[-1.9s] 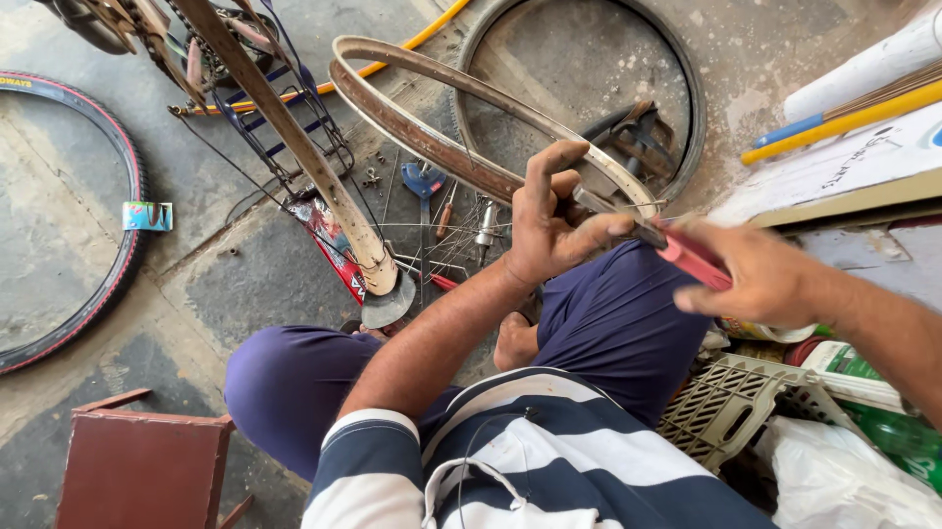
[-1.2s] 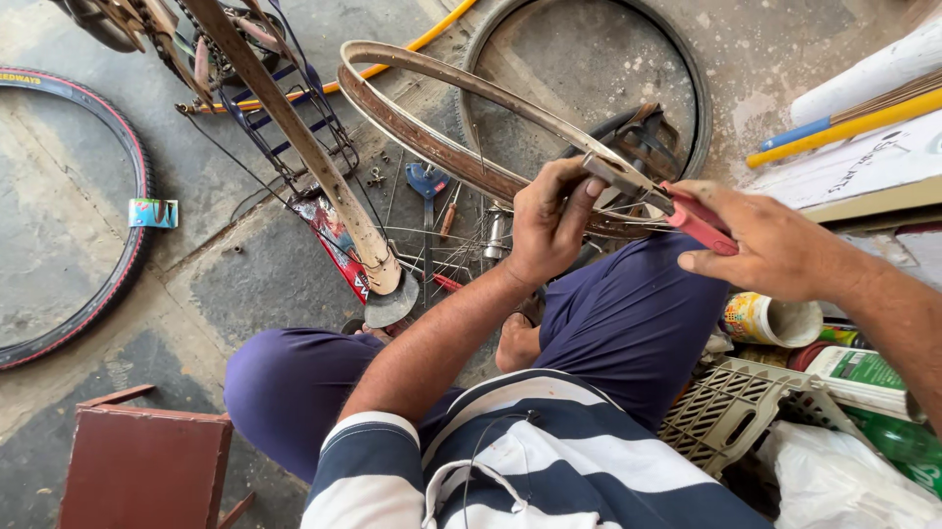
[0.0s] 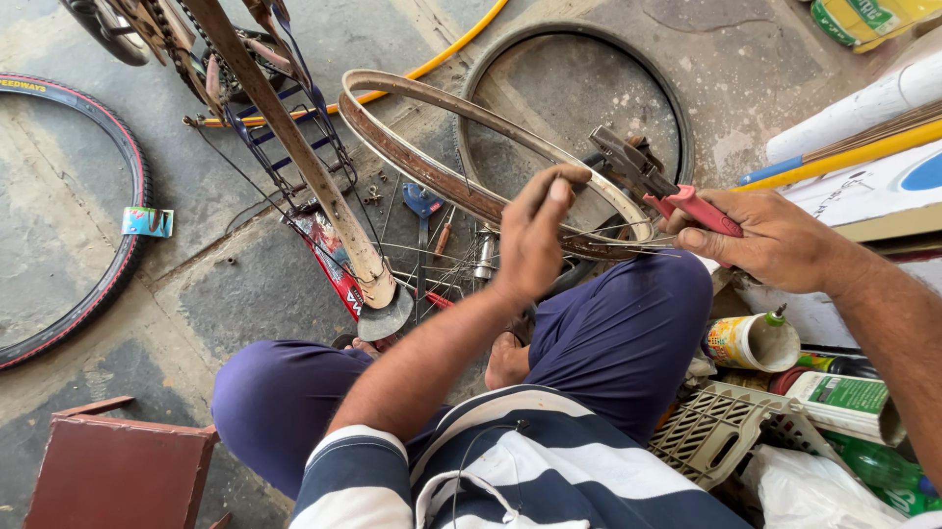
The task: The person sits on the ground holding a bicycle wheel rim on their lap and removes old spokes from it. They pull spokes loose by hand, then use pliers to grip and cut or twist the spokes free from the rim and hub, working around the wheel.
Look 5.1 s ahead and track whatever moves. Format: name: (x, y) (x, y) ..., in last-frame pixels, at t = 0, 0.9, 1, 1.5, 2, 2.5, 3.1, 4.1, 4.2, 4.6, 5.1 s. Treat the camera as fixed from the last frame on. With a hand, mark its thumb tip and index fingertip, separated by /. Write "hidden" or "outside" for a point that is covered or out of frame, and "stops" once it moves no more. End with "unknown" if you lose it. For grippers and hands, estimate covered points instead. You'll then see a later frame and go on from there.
red-handled pliers: (665, 191) (690, 209) (694, 222) (707, 249) (706, 272) (667, 249) (671, 206) (651, 216) (647, 216) (629, 219) (619, 173)
left hand: (570, 186)/(586, 177) (599, 198)/(613, 182) (607, 199)/(620, 181) (631, 211)/(638, 185) (627, 224)/(620, 186) (616, 221)/(614, 211) (598, 232)/(611, 220) (585, 256)/(602, 244) (586, 256)/(600, 241) (596, 272)/(588, 240) (582, 228)/(570, 190)
right hand: (681, 238)/(673, 230) (718, 247)/(723, 199) (729, 266)/(732, 212) (734, 302)/(761, 248) (729, 365)/(724, 342) (671, 313)/(646, 280) (722, 244)/(698, 205) (711, 243)/(667, 173) (708, 242)/(659, 181) (646, 205)/(651, 159) (641, 167)/(674, 115)

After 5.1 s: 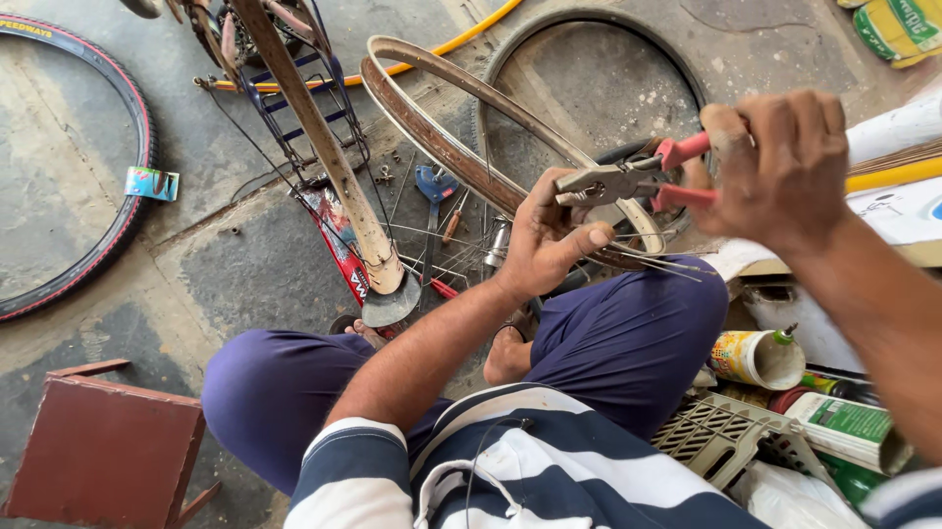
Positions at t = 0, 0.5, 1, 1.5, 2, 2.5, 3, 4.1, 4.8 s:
rusty bicycle wheel rim with spokes and hub: (511, 153) (505, 149) (515, 156) (533, 160) (528, 154) (528, 156) (524, 150) (521, 152) (529, 156)
red-handled pliers: (651, 176) (651, 264) (661, 201) (682, 298) (565, 337) (637, 347) (685, 261) (677, 287) (701, 254)
left hand: (605, 231)/(595, 189) (626, 268)/(595, 229) (631, 228)/(601, 189) (641, 245)/(625, 200) (634, 237)/(657, 201) (644, 230)/(659, 218) (649, 225)/(652, 217) (649, 238)/(647, 229) (682, 256)/(658, 188)
right hand: (674, 171)/(718, 118) (672, 333)/(615, 307) (668, 231)/(733, 179) (672, 363)/(669, 359) (570, 381)/(546, 364) (637, 385)/(611, 350) (660, 301)/(693, 272) (675, 343)/(645, 317) (695, 294)/(744, 264)

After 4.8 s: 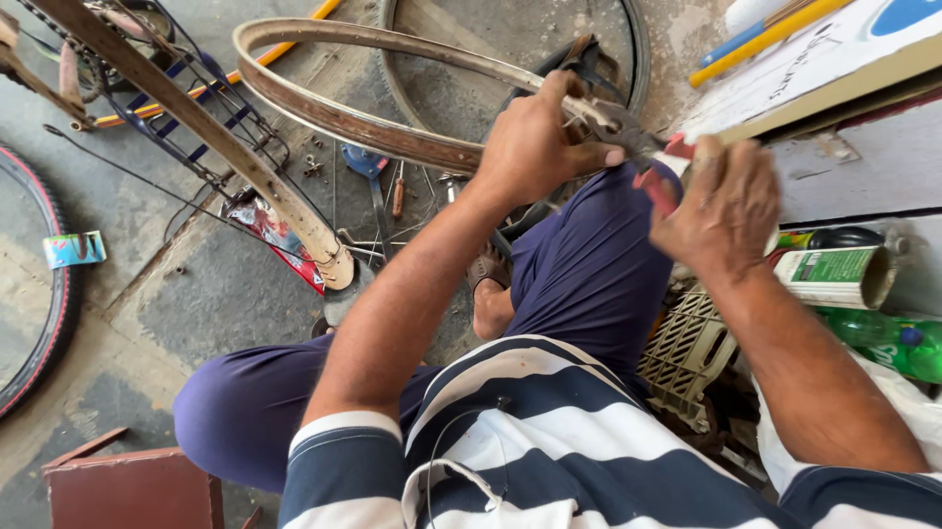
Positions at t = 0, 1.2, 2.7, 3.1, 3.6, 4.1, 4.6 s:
rusty bicycle wheel rim with spokes and hub: (427, 97) (434, 93) (402, 82) (429, 82) (426, 88) (427, 85) (419, 83)
red-handled pliers: (645, 150) (642, 183) (593, 173) (622, 217) (646, 209) (638, 207) (676, 185)
left hand: (621, 159)/(578, 90) (622, 170)/(592, 52) (518, 97)/(527, 72) (583, 197)/(587, 166) (595, 170)/(600, 152) (603, 163)/(608, 146) (611, 164)/(603, 126)
right hand: (649, 195)/(690, 148) (650, 251)/(600, 207) (557, 222)/(567, 180) (591, 258)/(603, 218) (622, 251)/(623, 232) (618, 254)/(620, 220) (648, 223)/(655, 193)

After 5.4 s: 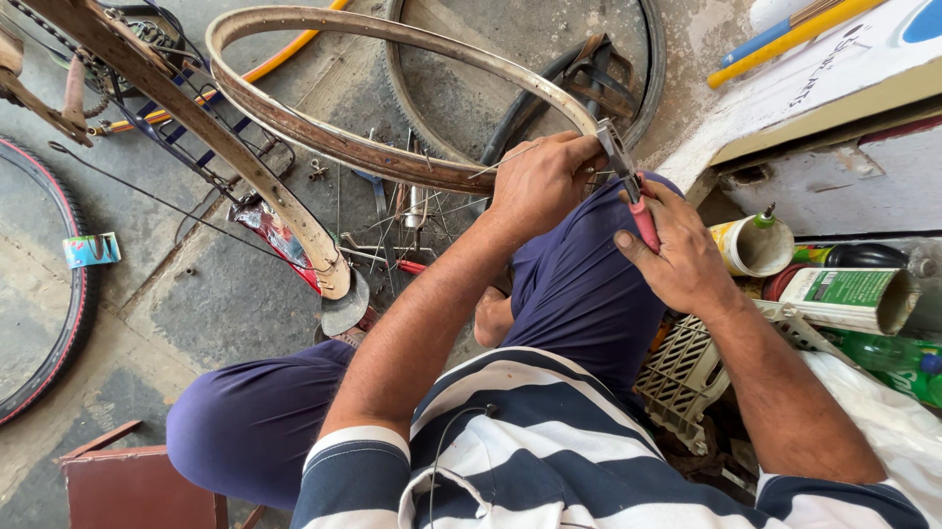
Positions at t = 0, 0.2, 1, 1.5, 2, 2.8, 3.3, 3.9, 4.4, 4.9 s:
rusty bicycle wheel rim with spokes and hub: (405, 100) (405, 99) (423, 103) (399, 100) (404, 99) (428, 97) (431, 93) (433, 94) (439, 99) (444, 104)
red-handled pliers: (631, 188) (629, 185) (636, 140) (605, 201) (755, 107) (548, 269) (680, 192) (687, 127) (694, 126) (694, 176)
left hand: (601, 165)/(602, 151) (602, 163)/(601, 150) (640, 150)/(592, 136) (617, 199)/(561, 167) (612, 165)/(574, 145) (590, 92)/(570, 98) (588, 114)/(597, 93) (594, 118)/(599, 100) (683, 269)/(704, 231) (661, 129)/(656, 130)
right hand: (618, 235)/(630, 195) (614, 232)/(634, 194) (636, 191)/(667, 143) (614, 270)/(566, 242) (710, 157)/(761, 122) (556, 301)/(518, 277) (647, 243)/(673, 175) (676, 178)/(740, 94) (666, 184)/(716, 123) (680, 238)/(656, 196)

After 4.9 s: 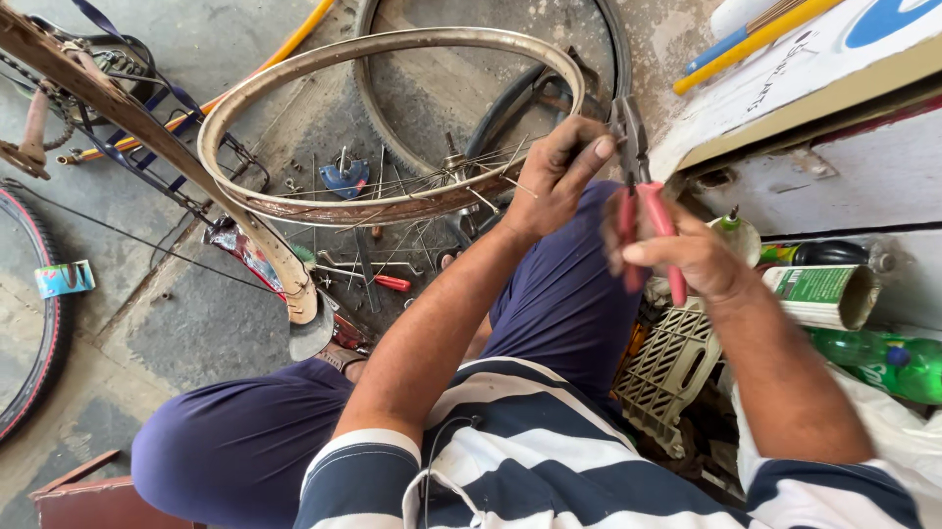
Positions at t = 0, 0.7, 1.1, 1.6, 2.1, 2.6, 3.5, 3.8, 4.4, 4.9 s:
rusty bicycle wheel rim with spokes and hub: (391, 128) (395, 124) (404, 123) (412, 125) (435, 107) (410, 119) (425, 92) (448, 83) (452, 169) (433, 98)
red-handled pliers: (642, 191) (658, 143) (621, 194) (686, 147) (554, 264) (474, 294) (533, 140) (566, 127) (563, 133) (604, 116)
left hand: (607, 146)/(604, 146) (646, 152)/(599, 134) (636, 173)/(587, 155) (663, 170)/(616, 139) (584, 68)/(585, 98) (571, 47)/(573, 76) unknown
right hand: (631, 253)/(609, 211) (675, 182)/(701, 140) (643, 257)/(587, 213) (701, 195)/(729, 141) (547, 288)/(533, 264) (464, 307)/(452, 303) (526, 137)/(514, 103) (558, 103)/(533, 73) (586, 91)/(572, 128) (616, 82)/(599, 75)

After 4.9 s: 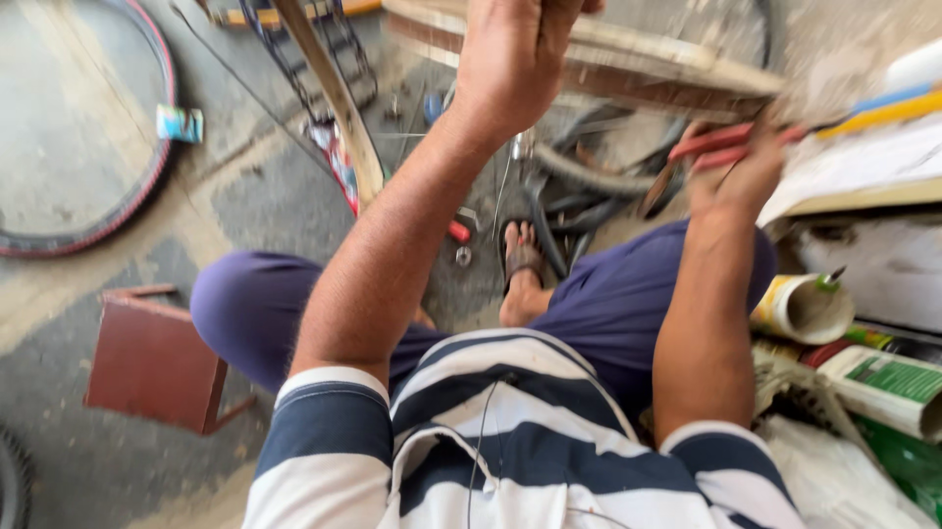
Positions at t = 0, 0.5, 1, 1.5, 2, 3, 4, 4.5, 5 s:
rusty bicycle wheel rim with spokes and hub: (581, 62) (616, 61) (589, 45) (556, 53) (553, 55) (550, 54) (615, 21) (651, 6) outside
red-handled pliers: (748, 140) (702, 240) (776, 221) (681, 25) (666, 23) (675, 238) (502, 235) stops
left hand: outside/(555, 15) outside outside (597, 12)/outside (605, 31)/(622, 20) outside outside outside outside
right hand: (778, 106)/(760, 94) (667, 248)/(686, 222) (723, 278)/(723, 264) (674, 104)/(689, 42) (675, 94)/(717, 11) (652, 291)/(630, 207) (534, 165)/(555, 145) (572, 63)/(585, 57) (600, 48)/(605, 42)

